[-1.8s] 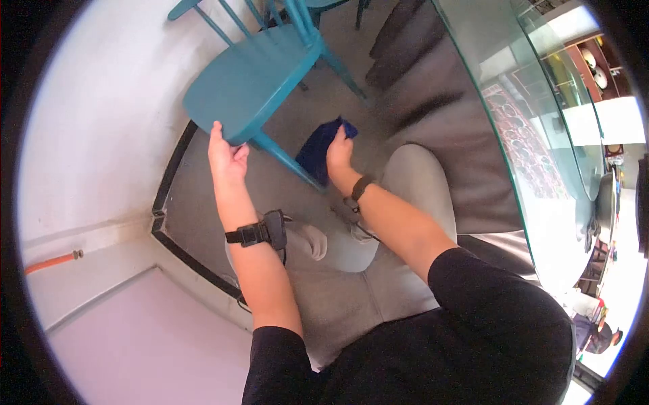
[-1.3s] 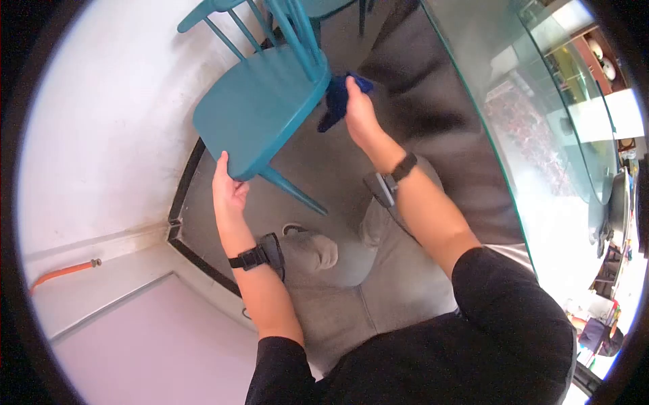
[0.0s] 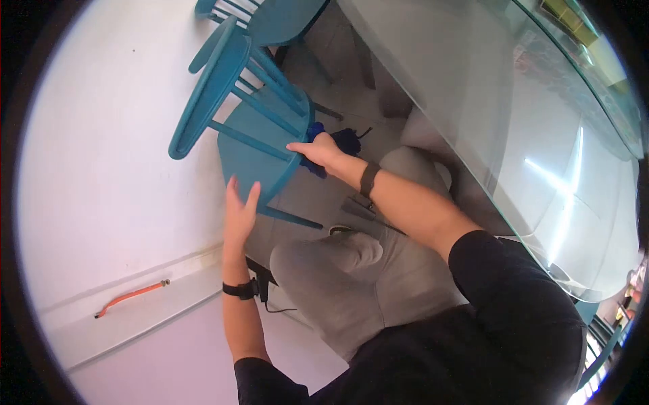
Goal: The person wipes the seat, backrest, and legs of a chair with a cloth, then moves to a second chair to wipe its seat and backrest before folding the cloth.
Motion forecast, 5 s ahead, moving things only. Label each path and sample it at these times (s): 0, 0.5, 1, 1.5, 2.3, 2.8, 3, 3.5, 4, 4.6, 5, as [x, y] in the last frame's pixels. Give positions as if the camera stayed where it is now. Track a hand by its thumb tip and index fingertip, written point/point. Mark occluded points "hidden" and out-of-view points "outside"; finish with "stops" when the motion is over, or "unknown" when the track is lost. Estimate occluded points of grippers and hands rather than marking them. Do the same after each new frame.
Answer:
teal spindle-back chair: [266, 127] [262, 121] [251, 116] [248, 116] [248, 114] [240, 119] [237, 121] [239, 124] [240, 121] [239, 119] [236, 126]
dark blue cloth: [330, 145] [319, 136] [302, 139] [331, 90] [303, 116] [302, 130] [307, 127] [328, 139] [361, 159] [328, 140] [286, 121]
left hand: [254, 185]/[234, 179] [295, 143]/[275, 130] [266, 153]/[263, 127] [262, 150]/[260, 124] [262, 150]/[259, 124] [255, 145]/[251, 131] [256, 145]/[253, 131] [256, 143]/[253, 131] [256, 145]/[252, 129] [252, 145]/[248, 129] [255, 146]/[249, 134]
right hand: [290, 148]/[306, 148] [286, 131]/[299, 135] [281, 132]/[292, 138] [311, 95]/[334, 87] [289, 130]/[300, 127] [294, 117]/[300, 119] [296, 126]/[308, 113] [328, 145]/[334, 130] [365, 166]/[373, 150] [328, 147]/[333, 130] [289, 129]/[289, 111]

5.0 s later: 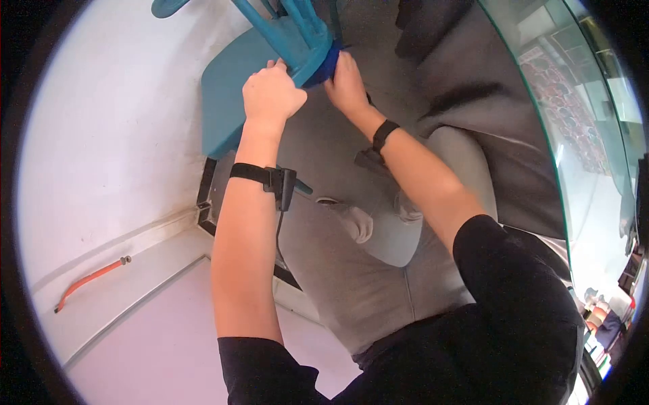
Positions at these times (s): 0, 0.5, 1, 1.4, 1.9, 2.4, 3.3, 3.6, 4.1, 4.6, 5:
teal spindle-back chair: [266, 53] [273, 51] [282, 50] [275, 46] [288, 46] [300, 43] [294, 106] [298, 111] [306, 114] [306, 94] [304, 97]
dark blue cloth: [326, 65] [380, 124] [379, 123] [327, 61] [384, 124] [396, 125] [376, 97] [370, 108] [383, 107] [378, 85] [371, 88]
left hand: [286, 84]/[279, 67] [290, 91]/[282, 70] [292, 90]/[287, 69] [290, 92]/[288, 59] [293, 90]/[290, 58] [297, 94]/[300, 61] [278, 184]/[291, 147] [278, 195]/[287, 159] [277, 186]/[287, 154] [282, 189]/[274, 149] [172, 243]/[122, 199]
right hand: [326, 76]/[334, 54] [378, 131]/[392, 114] [373, 130]/[386, 116] [324, 73]/[335, 53] [385, 124]/[392, 113] [402, 117]/[405, 119] [379, 78]/[361, 86] [369, 87]/[349, 95] [355, 115]/[384, 107] [346, 105]/[384, 85] [340, 109]/[373, 89]

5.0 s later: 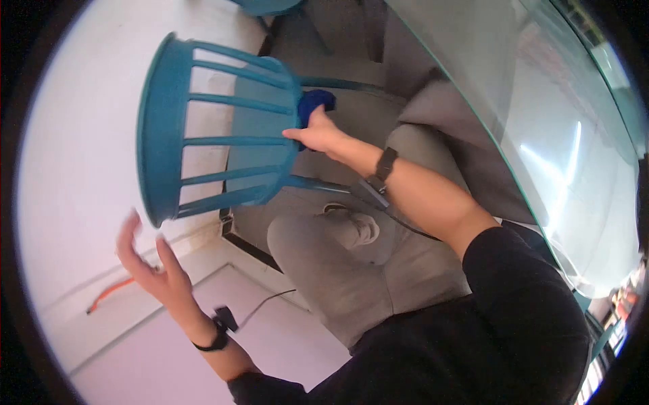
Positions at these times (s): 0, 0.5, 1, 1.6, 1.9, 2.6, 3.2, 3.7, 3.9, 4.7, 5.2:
teal spindle-back chair: [259, 129] [250, 131] [219, 158] [228, 143] [221, 178] [218, 157] [192, 158] [212, 147] [214, 144] [237, 132] [237, 136]
dark blue cloth: [313, 106] [311, 114] [219, 63] [211, 190] [201, 116] [147, 144] [163, 69] [344, 65] [333, 65] [316, 97] [403, 125]
left hand: [155, 235]/[132, 216] [131, 139]/[150, 148] [110, 154]/[147, 135] [116, 153]/[160, 134] [131, 148]/[165, 131] [107, 181]/[154, 147] [121, 179]/[143, 148] [151, 160]/[141, 150] [154, 158]/[144, 151] [153, 169]/[144, 169] [155, 169]/[148, 173]
right hand: [284, 132]/[321, 105] [286, 140]/[313, 109] [197, 92]/[211, 94] [205, 225]/[202, 212] [185, 164]/[196, 153] [159, 194]/[154, 170] [165, 84]/[168, 60] [345, 44]/[328, 50] [312, 78]/[317, 64] [314, 119]/[312, 106] [390, 129]/[397, 125]

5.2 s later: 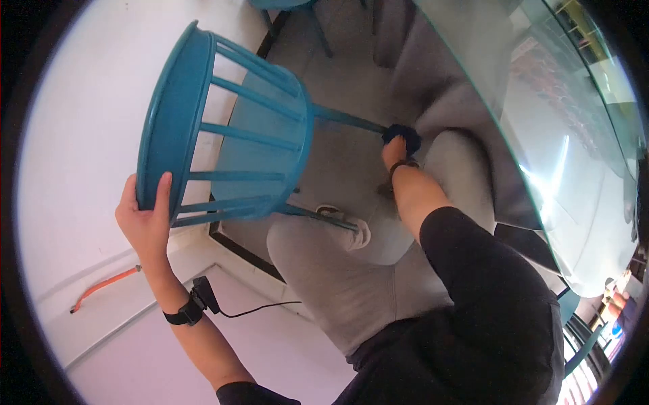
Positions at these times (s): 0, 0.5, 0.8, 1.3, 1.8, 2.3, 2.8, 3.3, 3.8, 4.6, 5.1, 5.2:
teal spindle-back chair: [260, 142] [260, 147] [259, 143] [263, 135] [260, 146] [264, 140] [259, 139] [234, 158] [229, 150] [242, 145] [248, 130] [257, 128]
dark blue cloth: [402, 137] [305, 96] [339, 112] [384, 129] [317, 109] [381, 129] [339, 163] [341, 118] [319, 96] [315, 115] [312, 129] [313, 136]
left hand: [165, 173]/[155, 177] [163, 172]/[152, 174] [163, 175]/[151, 176] [165, 172]/[155, 176] [166, 170]/[153, 172] [167, 172]/[155, 174] [167, 172]/[155, 171] [165, 174]/[149, 173] [163, 175]/[148, 175] [156, 158]/[145, 165] [120, 171]/[139, 177] [102, 173]/[135, 171]
right hand: [389, 140]/[396, 136] [310, 115]/[315, 100] [343, 124]/[345, 112] [386, 131]/[390, 127] [311, 118]/[310, 102] [380, 128]/[384, 121] [341, 151]/[338, 155] [341, 122]/[343, 123] [310, 97]/[308, 88] [309, 100]/[306, 116] [306, 117]/[301, 122] [306, 121]/[301, 127]

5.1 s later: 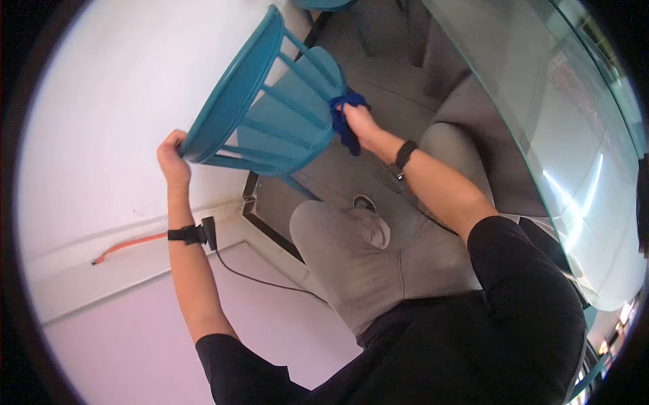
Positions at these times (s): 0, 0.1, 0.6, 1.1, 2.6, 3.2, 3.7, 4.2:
teal spindle-back chair: [287, 113] [295, 113] [305, 109] [276, 138] [254, 163] [286, 154] [280, 150] [274, 150]
dark blue cloth: [345, 118] [345, 125] [339, 121] [312, 148] [290, 146] [324, 157] [345, 118] [335, 87]
left hand: [172, 136]/[187, 144] [155, 135]/[184, 138] [268, 47]/[233, 45] [187, 155]/[182, 174] [175, 226]/[180, 231] [180, 215]/[183, 205] [196, 173]/[192, 181] [198, 173]/[192, 181]
right hand: [340, 107]/[335, 112] [339, 110]/[335, 116] [328, 128]/[333, 128] [307, 156]/[318, 155] [280, 147]/[279, 147] [315, 159]/[318, 154] [340, 119]/[341, 127] [317, 113]/[322, 99]

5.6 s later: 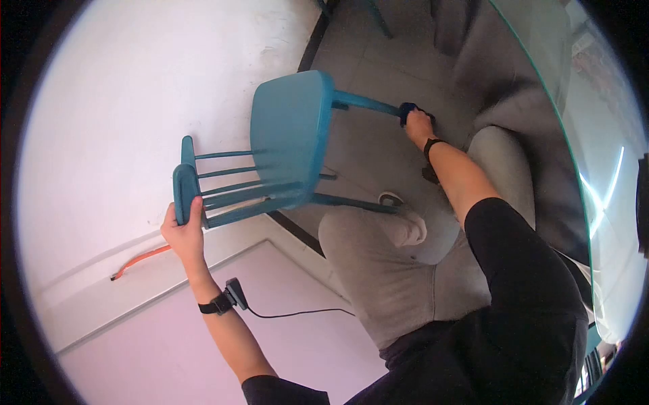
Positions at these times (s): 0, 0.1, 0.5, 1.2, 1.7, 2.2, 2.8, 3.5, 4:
teal spindle-back chair: [286, 157] [288, 159] [284, 153] [288, 157] [285, 162] [287, 158] [287, 158] [288, 158] [239, 179]
dark blue cloth: [411, 111] [404, 111] [344, 93] [412, 112] [344, 106] [398, 104] [346, 94] [424, 136] [342, 114]
left hand: [197, 197]/[194, 203] [197, 198]/[194, 203] [192, 194]/[189, 202] [194, 194]/[192, 201] [193, 195]/[191, 202] [190, 194]/[189, 198] [189, 196]/[187, 204] [197, 195]/[193, 199] [192, 199]/[181, 210]
right hand: [403, 119]/[409, 113] [395, 121]/[400, 115] [343, 110]/[336, 97] [403, 125]/[406, 116] [339, 129]/[326, 106] [384, 115]/[387, 104] [335, 104]/[345, 101] [413, 129]/[416, 132] [337, 103]/[336, 109]

